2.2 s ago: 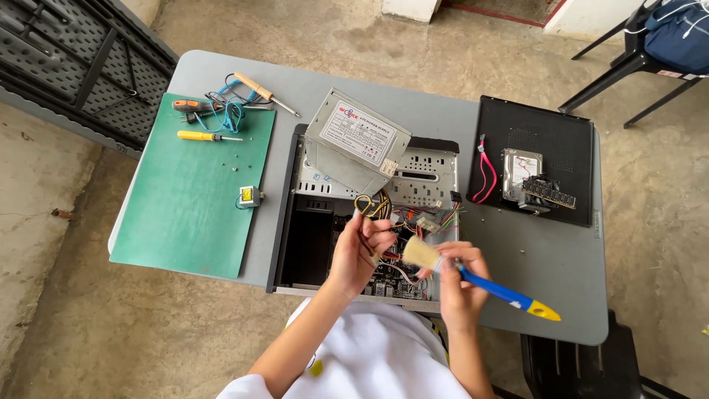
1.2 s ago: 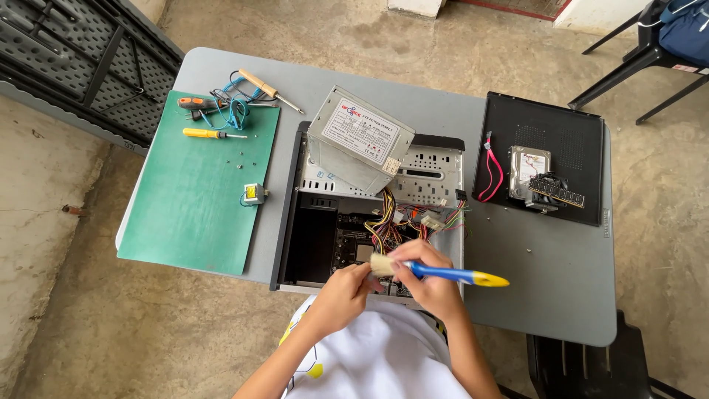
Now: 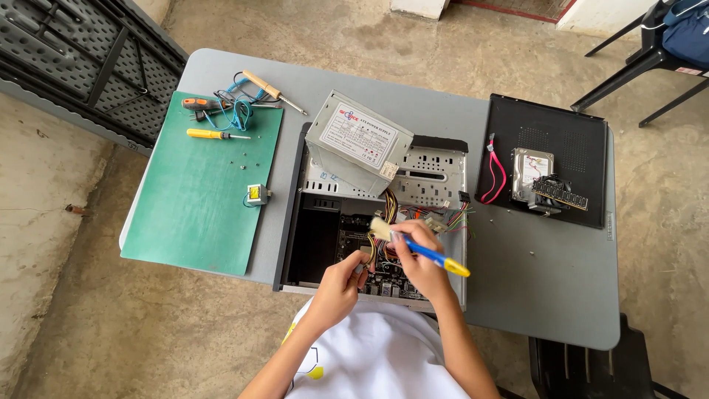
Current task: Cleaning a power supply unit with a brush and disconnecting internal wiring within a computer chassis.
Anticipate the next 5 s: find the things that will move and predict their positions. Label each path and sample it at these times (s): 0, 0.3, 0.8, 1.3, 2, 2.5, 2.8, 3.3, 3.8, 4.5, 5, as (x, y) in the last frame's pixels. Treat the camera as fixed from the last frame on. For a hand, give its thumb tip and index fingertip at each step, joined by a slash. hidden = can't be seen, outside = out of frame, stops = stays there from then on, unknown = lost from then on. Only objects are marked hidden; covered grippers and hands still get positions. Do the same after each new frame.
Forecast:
blue and yellow paintbrush: (421, 249) (439, 240) (437, 200) (433, 201) (439, 229) (443, 229) (453, 230) (458, 218) (443, 199) (481, 227) (463, 266)
yellow and black power cable bundle: (372, 241) (374, 237) (370, 235) (366, 233) (372, 240) (368, 234) (366, 234) (368, 234) (367, 231) (366, 218) (380, 231)
left hand: (355, 268)/(372, 272) (347, 286)/(370, 277) (339, 283)/(363, 275) (334, 281)/(358, 273) (343, 287)/(366, 281) (338, 283)/(361, 275) (336, 283)/(358, 275) (336, 284)/(359, 276) (334, 280)/(357, 273) (353, 224)/(373, 207) (379, 246)/(397, 229)
right hand: (397, 237)/(392, 234) (411, 229)/(419, 219) (417, 197)/(420, 193) (413, 200)/(414, 196) (414, 227)/(413, 225) (419, 220)/(419, 217) (428, 218)/(430, 213) (434, 208)/(437, 205) (419, 200)/(419, 191) (461, 216)/(458, 213) (435, 255)/(432, 252)

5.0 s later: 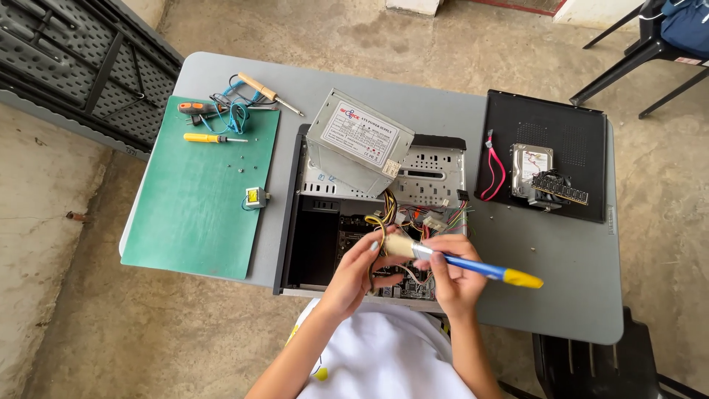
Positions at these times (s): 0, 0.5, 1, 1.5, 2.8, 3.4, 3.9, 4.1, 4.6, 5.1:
blue and yellow paintbrush: (462, 263) (473, 249) (432, 212) (442, 209) (449, 195) (462, 192) (463, 209) (424, 219) (413, 224) (424, 246)
yellow and black power cable bundle: (378, 229) (377, 234) (371, 236) (368, 235) (357, 230) (360, 230) (358, 219) (362, 228) (392, 247) (396, 240)
left hand: (378, 245)/(395, 227) (375, 269)/(393, 258) (348, 277)/(363, 277) (352, 269)/(364, 278) (346, 266)/(354, 271) (348, 264)/(356, 272) (336, 245)/(352, 240) (352, 252)/(363, 253) (404, 280)/(405, 277) (383, 238)/(388, 244)
right hand: (434, 253)/(430, 250) (449, 241)/(444, 242) (408, 212)/(409, 209) (419, 204)/(421, 200) (426, 192)/(426, 192) (444, 184)/(442, 185) (443, 195)/(440, 197) (403, 210)/(402, 218) (385, 230)/(388, 243) (402, 244)/(397, 253)

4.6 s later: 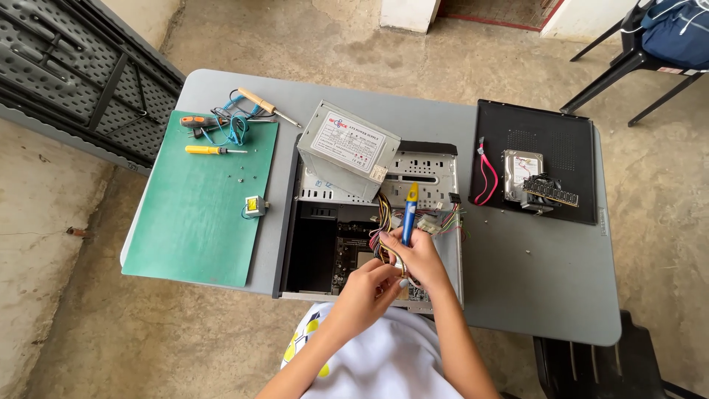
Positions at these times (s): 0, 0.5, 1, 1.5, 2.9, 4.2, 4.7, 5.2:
blue and yellow paintbrush: (408, 227) (419, 247) (456, 221) (416, 193) (423, 218) (466, 280) (468, 289) (424, 241)
yellow and black power cable bundle: (388, 249) (391, 243) (392, 247) (385, 229) (375, 238) (376, 234) (382, 236) (369, 260)
left hand: (400, 281)/(401, 279) (379, 240)/(385, 247) (391, 235)/(391, 238) (393, 240)/(388, 238) (373, 253)/(375, 238) (377, 236)/(380, 217) (384, 247)/(394, 230) (370, 278)/(373, 254)
right hand: (381, 233)/(384, 246) (397, 246)/(393, 255) (449, 202)/(428, 232) (402, 194)/(403, 191) (401, 216)/(396, 210) (428, 274)/(427, 270) (425, 280)/(429, 269) (395, 247)/(391, 236)

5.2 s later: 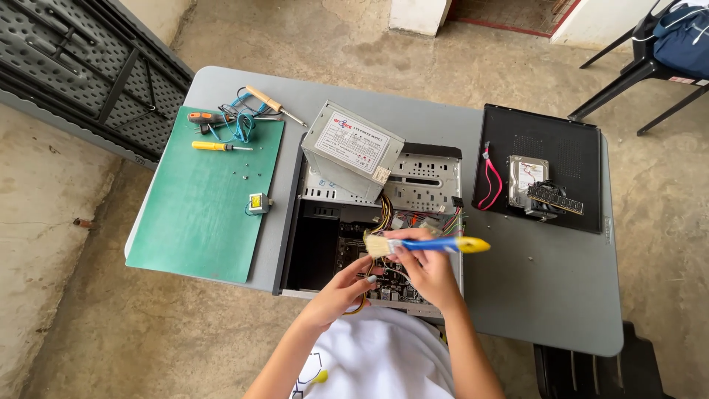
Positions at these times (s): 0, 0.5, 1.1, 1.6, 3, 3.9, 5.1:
blue and yellow paintbrush: (427, 245) (411, 225) (443, 200) (418, 207) (418, 215) (426, 210) (446, 242)
yellow and black power cable bundle: (371, 262) (365, 247) (363, 239) (361, 235) (343, 220) (352, 222) (363, 232)
left hand: (372, 280)/(375, 256) (370, 272)/(377, 254) (361, 268)/(373, 254) (354, 263)/(365, 248) (322, 242)/(331, 233) (334, 248)/(338, 244) (349, 237)/(355, 263)
right hand: (397, 250)/(394, 239) (389, 227)/(389, 218) (419, 202)/(419, 203) (397, 205)/(396, 200) (399, 207)/(395, 200) (401, 206)/(399, 200) (418, 232)/(411, 226)

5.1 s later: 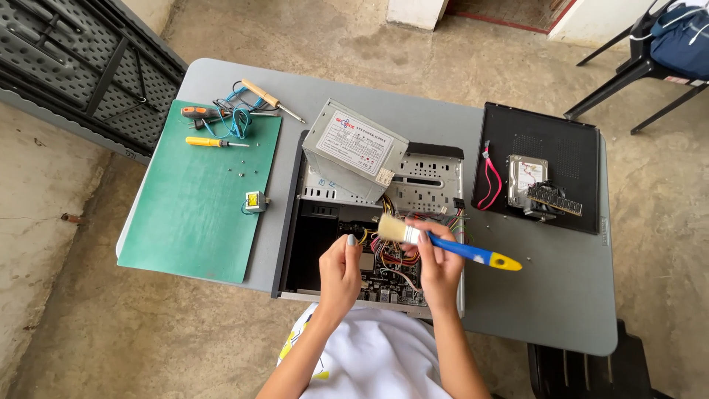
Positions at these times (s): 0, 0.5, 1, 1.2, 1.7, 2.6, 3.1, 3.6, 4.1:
blue and yellow paintbrush: (449, 245) (445, 256) (425, 244) (439, 234) (427, 221) (437, 218) (429, 210) (437, 212) (453, 232)
yellow and black power cable bundle: (363, 234) (371, 233) (360, 233) (358, 231) (356, 232) (356, 233) (357, 232) (354, 231) (342, 227)
left hand: (349, 238)/(356, 265) (356, 243)/(361, 270) (345, 246)/(350, 273) (338, 247)/(335, 274) (333, 251)/(328, 277) (335, 249)/(330, 277) (337, 250)/(333, 276) (338, 247)/(337, 271) (330, 234)/(357, 215)
right hand: (420, 234)/(413, 228) (419, 238)/(419, 229) (401, 233)/(396, 227) (417, 220)/(417, 210) (403, 216)/(402, 204) (412, 210)/(410, 201) (404, 208)/(399, 205) (413, 211)/(408, 209) (419, 222)/(412, 220)

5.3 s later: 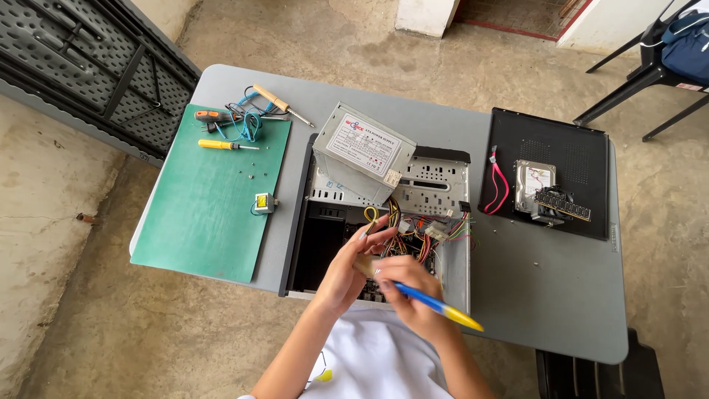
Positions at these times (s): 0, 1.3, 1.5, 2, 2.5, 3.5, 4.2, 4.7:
blue and yellow paintbrush: (419, 295) (429, 297) (452, 304) (469, 298) (467, 269) (439, 241) (446, 212) (457, 213)
yellow and black power cable bundle: (371, 219) (381, 224) (382, 223) (383, 231) (371, 237) stops
left hand: (366, 236)/(386, 220) (360, 246)/(393, 238) (360, 245)/(389, 237) (365, 258)/(383, 255) (360, 268)/(375, 271) (368, 271)/(366, 281) (366, 267)/(366, 277) (361, 266)/(360, 278)
right hand: (385, 280)/(378, 278) (392, 279)/(391, 278) (408, 283)/(406, 281) (424, 276)/(427, 275) (424, 261)/(424, 258) (408, 234)/(406, 228) (412, 216)/(414, 214) (424, 202)/(428, 201)

